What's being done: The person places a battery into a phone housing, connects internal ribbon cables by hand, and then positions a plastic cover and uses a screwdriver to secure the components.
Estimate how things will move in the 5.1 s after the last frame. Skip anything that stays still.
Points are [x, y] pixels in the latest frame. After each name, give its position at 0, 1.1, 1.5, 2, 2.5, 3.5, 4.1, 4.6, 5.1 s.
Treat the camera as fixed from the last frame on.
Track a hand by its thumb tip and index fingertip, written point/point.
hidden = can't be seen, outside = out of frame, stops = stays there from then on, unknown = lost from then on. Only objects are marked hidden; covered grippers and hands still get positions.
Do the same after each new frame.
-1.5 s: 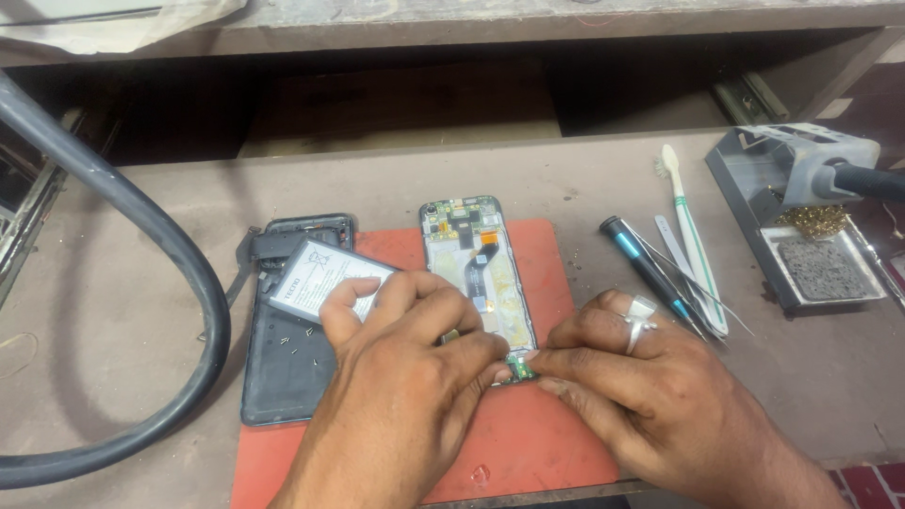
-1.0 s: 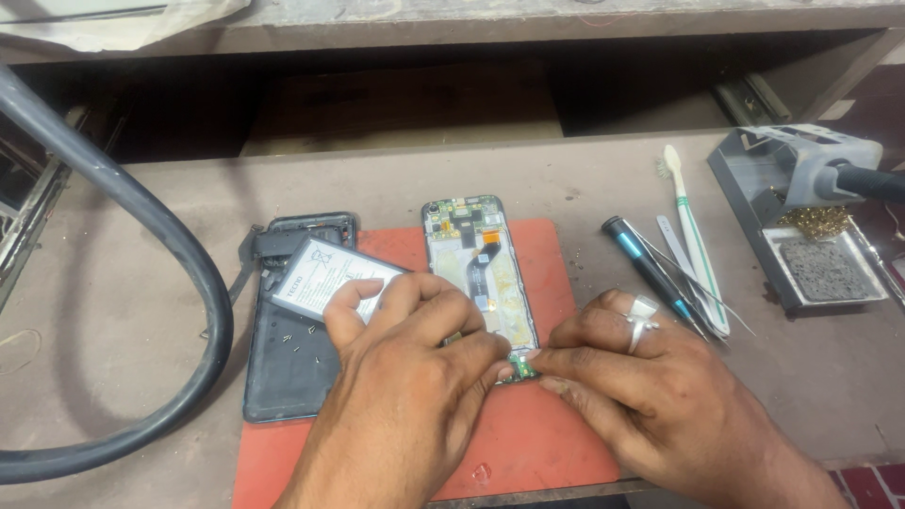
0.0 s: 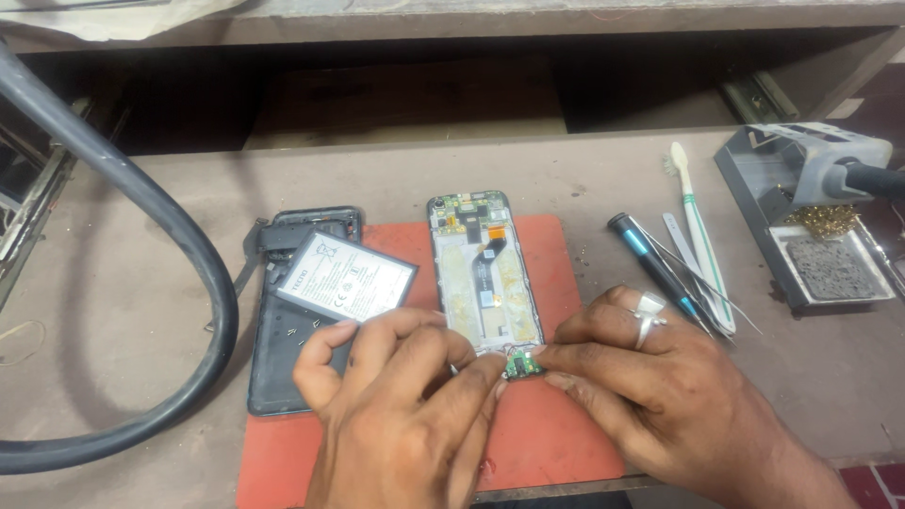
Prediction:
dark pointed metal tweezers: [693, 273] [693, 273] [721, 236] [687, 295] [615, 295] [620, 303] stops
left hand: [486, 396]/[495, 363] [470, 369]/[485, 335] [483, 370]/[497, 338] [495, 374]/[499, 349] [498, 376]/[499, 347] [499, 379]/[499, 350] [494, 385]/[503, 371] [487, 396]/[508, 366] [490, 398]/[506, 367]
right hand: [560, 385]/[547, 361] [703, 272]/[697, 217] [748, 241]/[736, 172] [697, 289]/[658, 292] [594, 308]/[602, 287] [593, 319]/[603, 295] stops

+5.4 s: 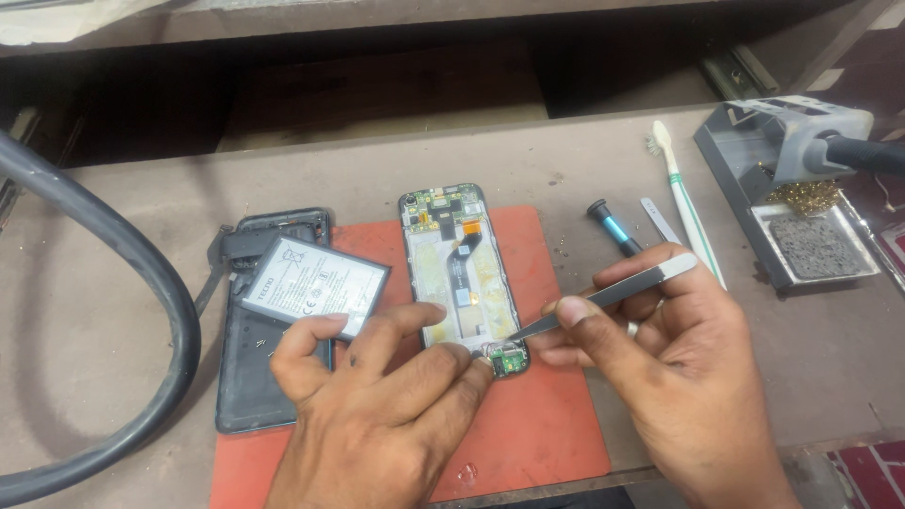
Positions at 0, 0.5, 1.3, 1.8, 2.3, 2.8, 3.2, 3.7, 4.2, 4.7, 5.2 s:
white-labelled phone battery: [315, 287] [315, 287] [315, 287] [315, 287] [315, 287] [315, 287] [315, 287] [316, 291] [329, 276] [479, 299] [515, 260]
dark pointed metal tweezers: [604, 298] [618, 290] [622, 290] [637, 287] [680, 270] [643, 261] [615, 291] [581, 263] stops
left hand: [463, 396]/[483, 366] [461, 397]/[486, 367] [455, 391]/[492, 356] [450, 408]/[492, 358] [441, 409]/[502, 363] [420, 380]/[476, 328] [449, 406]/[493, 355] [372, 320]/[268, 232] [398, 313]/[276, 215] [494, 384]/[446, 221] [457, 356]/[415, 287]
right hand: [578, 307]/[592, 286] [598, 294]/[612, 269] [604, 294]/[616, 266] [635, 283]/[639, 243] [668, 275]/[692, 215] [647, 286]/[650, 252] [592, 300]/[604, 268] [530, 346]/[541, 311] [535, 336]/[542, 292] [523, 312]/[502, 270] [555, 287]/[547, 237]

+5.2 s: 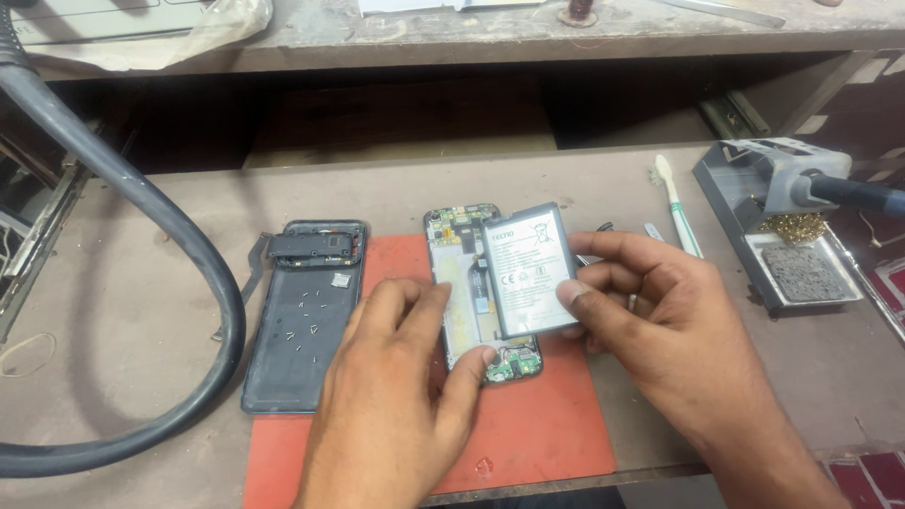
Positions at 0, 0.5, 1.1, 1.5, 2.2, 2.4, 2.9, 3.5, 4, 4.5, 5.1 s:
white-labelled phone battery: [532, 270] [508, 280] [495, 292] [490, 293] [489, 294] [489, 293] [484, 293] [490, 292] [486, 293] stops
left hand: [479, 354]/[441, 290] [473, 332]/[444, 259] [475, 310]/[455, 245] [464, 307]/[443, 248] [452, 297]/[443, 249] [458, 293]/[446, 249] [446, 296]/[438, 256] [455, 290]/[452, 256] [444, 311]/[436, 262] [453, 309]/[440, 265] [459, 314]/[437, 264]
right hand: [569, 293]/[562, 250] [545, 308]/[532, 263] [535, 309]/[529, 282] [531, 306]/[527, 279] [531, 304]/[524, 277] [532, 303]/[527, 273] [528, 295]/[523, 279] [526, 285]/[517, 272] [526, 289]/[521, 281] [521, 295]/[524, 291] [516, 298]/[526, 305]

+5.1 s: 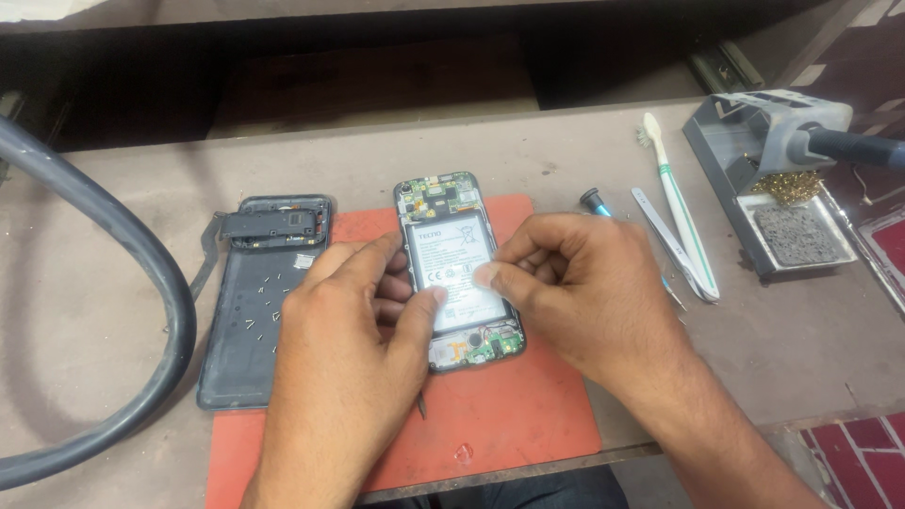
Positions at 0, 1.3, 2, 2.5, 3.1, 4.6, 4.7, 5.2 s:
left hand: [430, 292]/[406, 239] [440, 260]/[409, 216] [439, 257]/[411, 226] [398, 259]/[400, 230] [371, 259]/[418, 214] [445, 290]/[444, 248] [443, 286]/[445, 246] [372, 272]/[382, 219]
right hand: [493, 273]/[503, 280] [488, 277]/[486, 250] [491, 275]/[489, 252] [491, 278]/[483, 247] [496, 280]/[486, 251] [495, 282]/[486, 261] [494, 281]/[489, 263] [502, 268]/[502, 255]

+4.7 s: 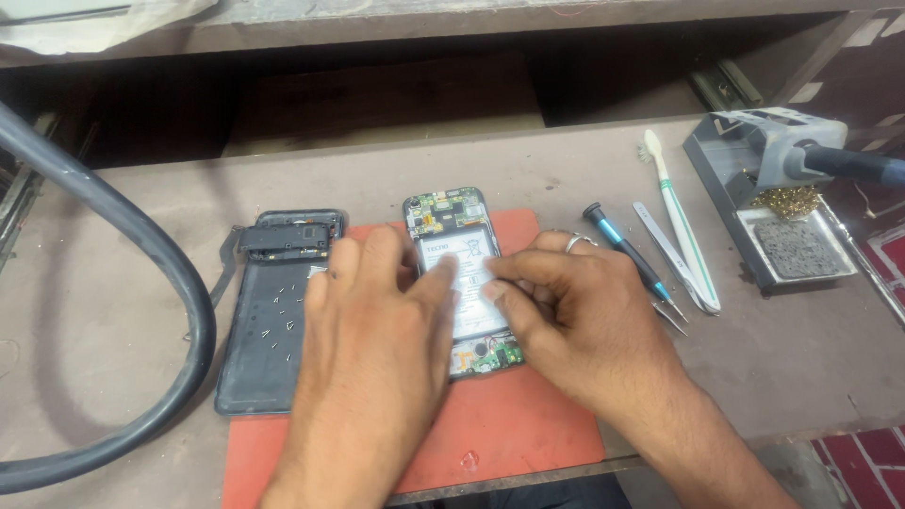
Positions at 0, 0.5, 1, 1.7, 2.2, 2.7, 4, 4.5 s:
black plastic speaker cover: [284, 238] [284, 238] [297, 237] [338, 206] [478, 296] [504, 276] [477, 354] [478, 354]
left hand: [448, 298]/[450, 260] [381, 284]/[390, 234] [279, 240]/[300, 210] [322, 214]/[334, 196] [475, 311]/[483, 213] [487, 311]/[469, 253] [442, 392]/[446, 348] [440, 384]/[448, 350]
right hand: [497, 293]/[493, 276] [505, 281]/[505, 268] [514, 302]/[515, 283] [540, 269]/[543, 241] [509, 316]/[499, 253] [540, 280]/[540, 252] [521, 373]/[518, 322] [521, 375]/[517, 339]

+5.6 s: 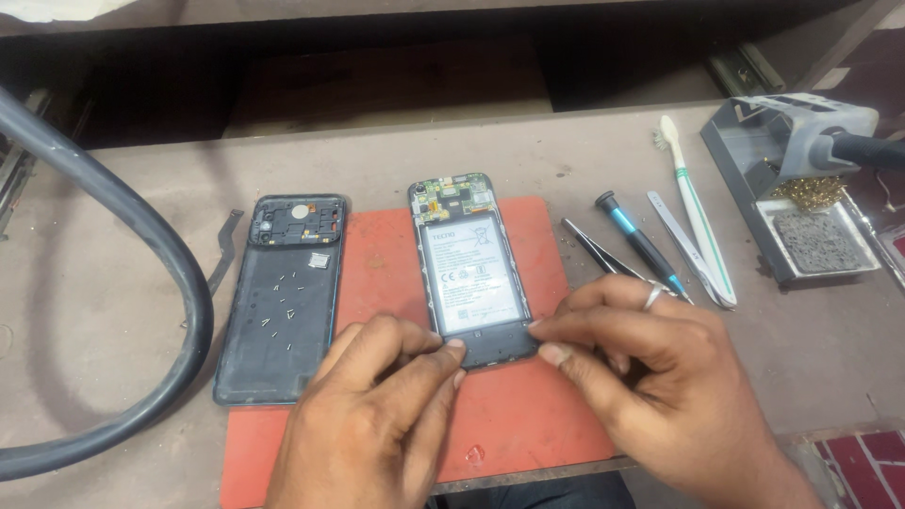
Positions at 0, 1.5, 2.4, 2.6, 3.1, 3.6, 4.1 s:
black and blue screwdriver: [645, 247] [645, 247] [645, 247] [639, 250] [652, 267] [625, 298] [535, 277]
left hand: [452, 379]/[460, 350] [471, 409]/[494, 355] [481, 389]/[493, 350] [481, 384]/[496, 347] [463, 380]/[486, 345] [364, 387]/[408, 314] [323, 398]/[305, 401]
right hand: [555, 357]/[539, 333] [567, 379]/[528, 336] [662, 264]/[668, 189] [654, 268]/[654, 193] [618, 288]/[630, 247] [587, 311]/[690, 210] [531, 295]/[614, 184]

